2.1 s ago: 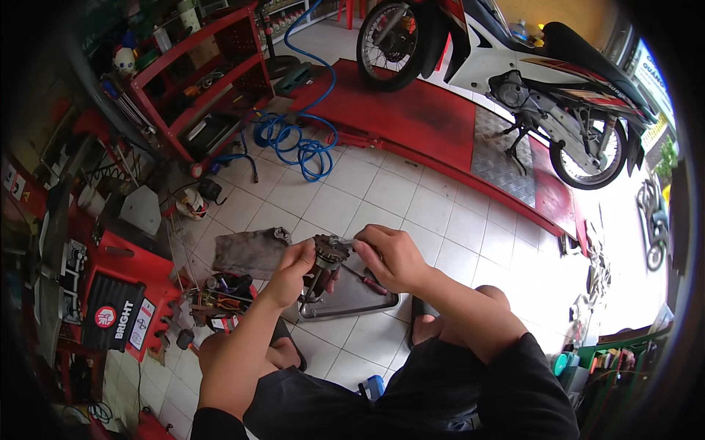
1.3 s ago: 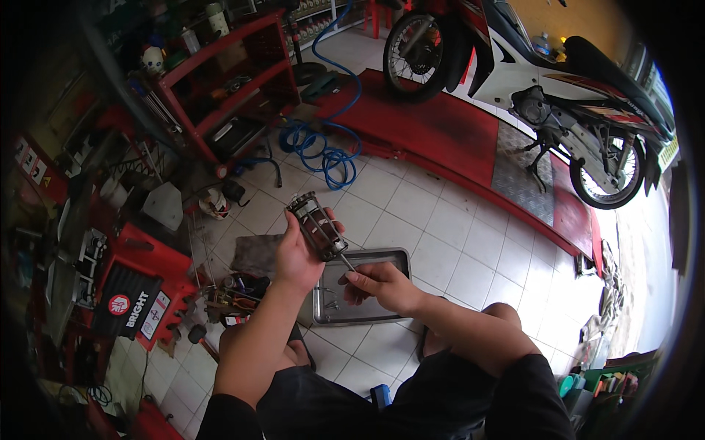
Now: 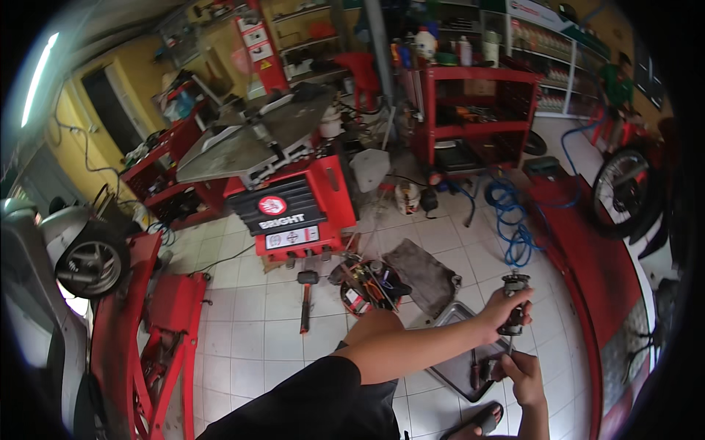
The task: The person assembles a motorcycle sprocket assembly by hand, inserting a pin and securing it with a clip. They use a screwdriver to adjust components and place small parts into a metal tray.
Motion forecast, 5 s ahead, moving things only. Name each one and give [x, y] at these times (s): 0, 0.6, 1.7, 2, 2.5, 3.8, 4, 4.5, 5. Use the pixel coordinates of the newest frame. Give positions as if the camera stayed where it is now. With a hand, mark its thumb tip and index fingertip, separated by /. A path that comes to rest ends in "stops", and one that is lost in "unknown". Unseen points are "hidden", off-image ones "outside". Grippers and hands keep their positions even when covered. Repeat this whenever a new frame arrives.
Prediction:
metal sprocket assembly with shaft: [512, 305] [501, 315] [517, 320] [530, 306] [509, 302] [512, 291] [513, 293] [509, 292] [516, 311]
left hand: [531, 290]/[528, 294] [518, 301]/[514, 309] [510, 312]/[519, 306] [527, 324]/[533, 295] [510, 321]/[518, 294] [509, 292]/[516, 281] [511, 298]/[517, 281] [508, 293]/[510, 281] [513, 323]/[524, 298]
right hand: [504, 357]/[495, 361] [490, 367]/[481, 376] [515, 354]/[503, 363] [527, 358]/[513, 365] [506, 350]/[500, 362] [506, 348]/[499, 355] [507, 348]/[501, 354] [502, 349]/[499, 350] [519, 349]/[520, 336]

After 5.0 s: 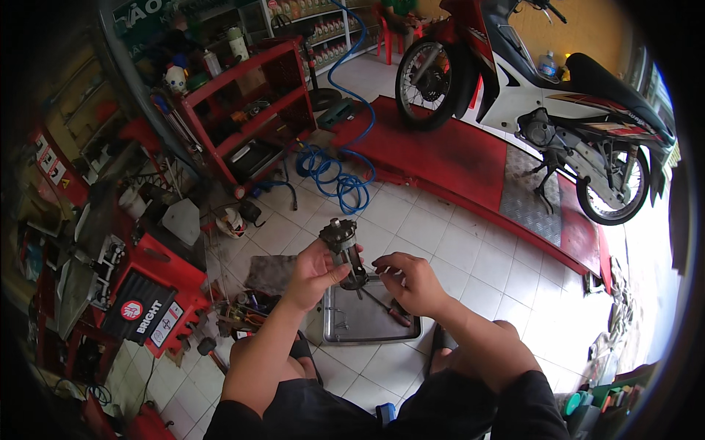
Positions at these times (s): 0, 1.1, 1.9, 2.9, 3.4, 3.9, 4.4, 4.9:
metal sprocket assembly with shaft: [346, 254] [373, 278] [361, 336] [335, 249] [338, 262] [327, 258] [327, 252] [338, 253]
left hand: [349, 268]/[347, 237] [354, 286]/[373, 256] [353, 325]/[382, 331] [317, 250]/[337, 233] [329, 276]/[341, 239] [314, 272]/[332, 238] [305, 256]/[326, 239] [322, 261]/[337, 234]
right hand: [385, 279]/[378, 269] [383, 285]/[396, 284] [390, 314]/[391, 308] [356, 301]/[352, 307] [353, 306]/[352, 310] [351, 302]/[343, 313] [349, 302]/[342, 317] [351, 303]/[353, 313]

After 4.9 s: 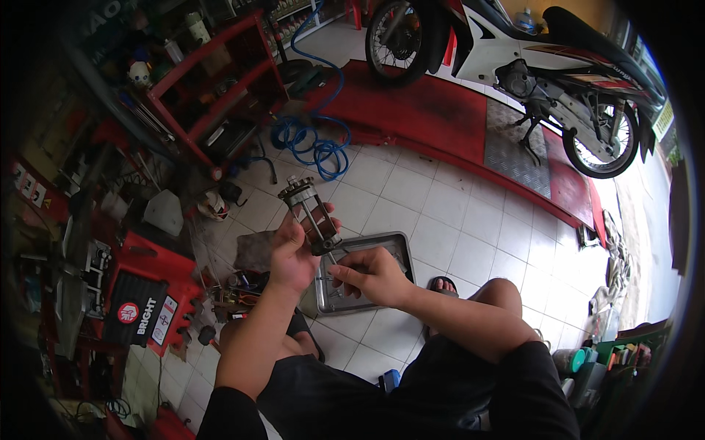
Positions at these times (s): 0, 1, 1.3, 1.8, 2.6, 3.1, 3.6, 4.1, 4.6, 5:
metal sprocket assembly with shaft: [312, 217] [262, 242] [257, 246] [252, 246] [262, 248] [302, 245] [308, 252] stops
small metal spring clip with two prongs: hidden [324, 273] [324, 273] [324, 273] [329, 260] [337, 241] [337, 263] stops
short steel pin: hidden hidden hidden hidden hidden hidden [339, 265] [346, 278] stops
left hand: [294, 226]/[309, 197] [251, 222]/[271, 230] [243, 227]/[265, 234] [236, 228]/[254, 238] [243, 231]/[263, 240] [287, 225]/[301, 238] [294, 232]/[312, 244] stops
right hand: [332, 267]/[336, 278] [374, 291]/[375, 288] [344, 291]/[345, 288] [342, 283]/[341, 276] [333, 282]/[332, 280] [348, 250]/[348, 243] [353, 272]/[351, 260] stops

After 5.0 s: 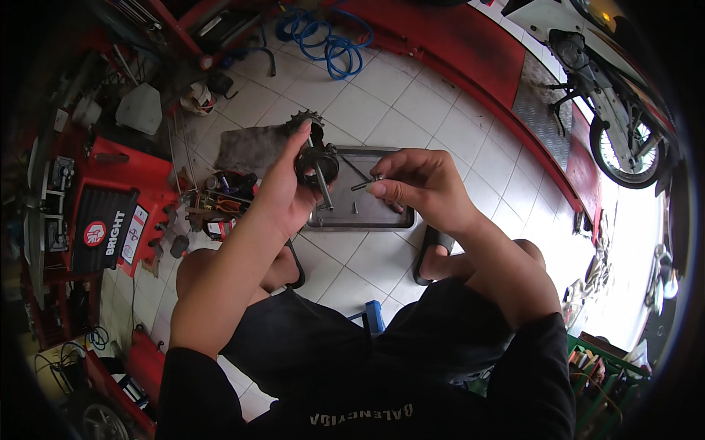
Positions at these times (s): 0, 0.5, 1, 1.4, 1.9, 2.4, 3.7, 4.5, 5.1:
metal sprocket assembly with shaft: [315, 155] [317, 157] [316, 156] [315, 157] [316, 156] [317, 156] [324, 154] [339, 167] [342, 179]
small metal spring clip with two prongs: [369, 183] [372, 182] [371, 181] [371, 181] [373, 181] [372, 181] [382, 165] hidden hidden
right hand: [375, 191]/[375, 179] [378, 193]/[376, 179] [379, 193]/[376, 177] [378, 194]/[376, 177] [379, 194]/[377, 177] [379, 194]/[377, 179] [382, 176]/[383, 160] [365, 191]/[373, 191] [374, 180]/[373, 173]

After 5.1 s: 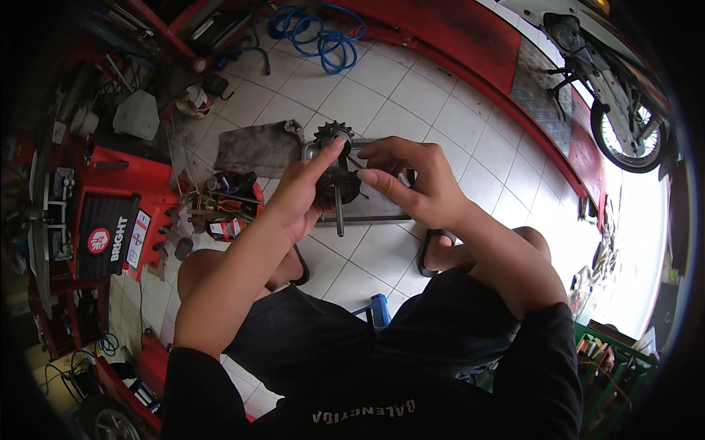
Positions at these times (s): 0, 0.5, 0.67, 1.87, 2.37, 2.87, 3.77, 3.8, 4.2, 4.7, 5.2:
metal sprocket assembly with shaft: [336, 172] [338, 176] [338, 174] [327, 164] [330, 167] [330, 168] [265, 130] [265, 129] [241, 139] [237, 145] [283, 131]
small metal spring clip with two prongs: hidden [354, 166] [354, 164] [380, 152] [378, 159] [388, 157] hidden hidden hidden hidden [377, 162]
short steel pin: [365, 196] [365, 196] [365, 196] [365, 196] [365, 196] [365, 196] [365, 196] [365, 196] [365, 196] [371, 181] [380, 161]
left hand: [335, 142]/[343, 160] [336, 142]/[347, 162] [335, 139]/[344, 160] [314, 129]/[339, 154] [331, 137]/[339, 158] [326, 134]/[340, 158] [250, 100]/[271, 118] [248, 100]/[268, 118] [220, 114]/[245, 127] [219, 118]/[238, 129] [268, 105]/[285, 122]
right hand: [365, 170]/[365, 163] [363, 171]/[371, 171] [369, 170]/[374, 166] [394, 155]/[386, 147] [389, 161]/[381, 151] [398, 147]/[389, 147] [399, 221]/[392, 221] [399, 228]/[393, 227] [370, 219]/[372, 219] [371, 199]/[373, 201] [376, 166]/[370, 171]

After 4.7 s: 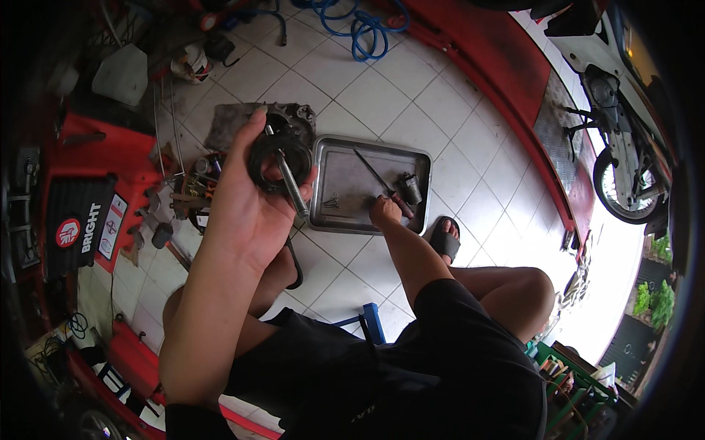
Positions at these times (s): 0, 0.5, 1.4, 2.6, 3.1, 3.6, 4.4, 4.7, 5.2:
metal sprocket assembly with shaft: [278, 156] [342, 147] [434, 225] [432, 237] [431, 238] [432, 229] [422, 236] [404, 211] [389, 182]
small metal spring clip with two prongs: hidden [420, 190] [488, 258] [478, 265] [455, 274] [460, 260] [467, 238] [486, 210] hidden
short steel pin: [393, 199] [426, 191] [491, 273] [483, 285] hidden hidden hidden hidden hidden
left hand: [256, 111]/[280, 131] [331, 107]/[344, 133] [445, 207]/[440, 210] [444, 225]/[433, 231] [444, 228]/[433, 231] [428, 195]/[442, 216] [431, 198]/[429, 219] [413, 177]/[408, 197] [381, 150]/[391, 165]
right hand: [378, 204]/[378, 206] [419, 194]/[410, 197] [478, 269]/[486, 249] [474, 275]/[483, 256] [461, 283]/[467, 270] [489, 249]/[469, 231] [479, 241]/[472, 219] [503, 210]/[486, 202] [409, 233]/[405, 229]

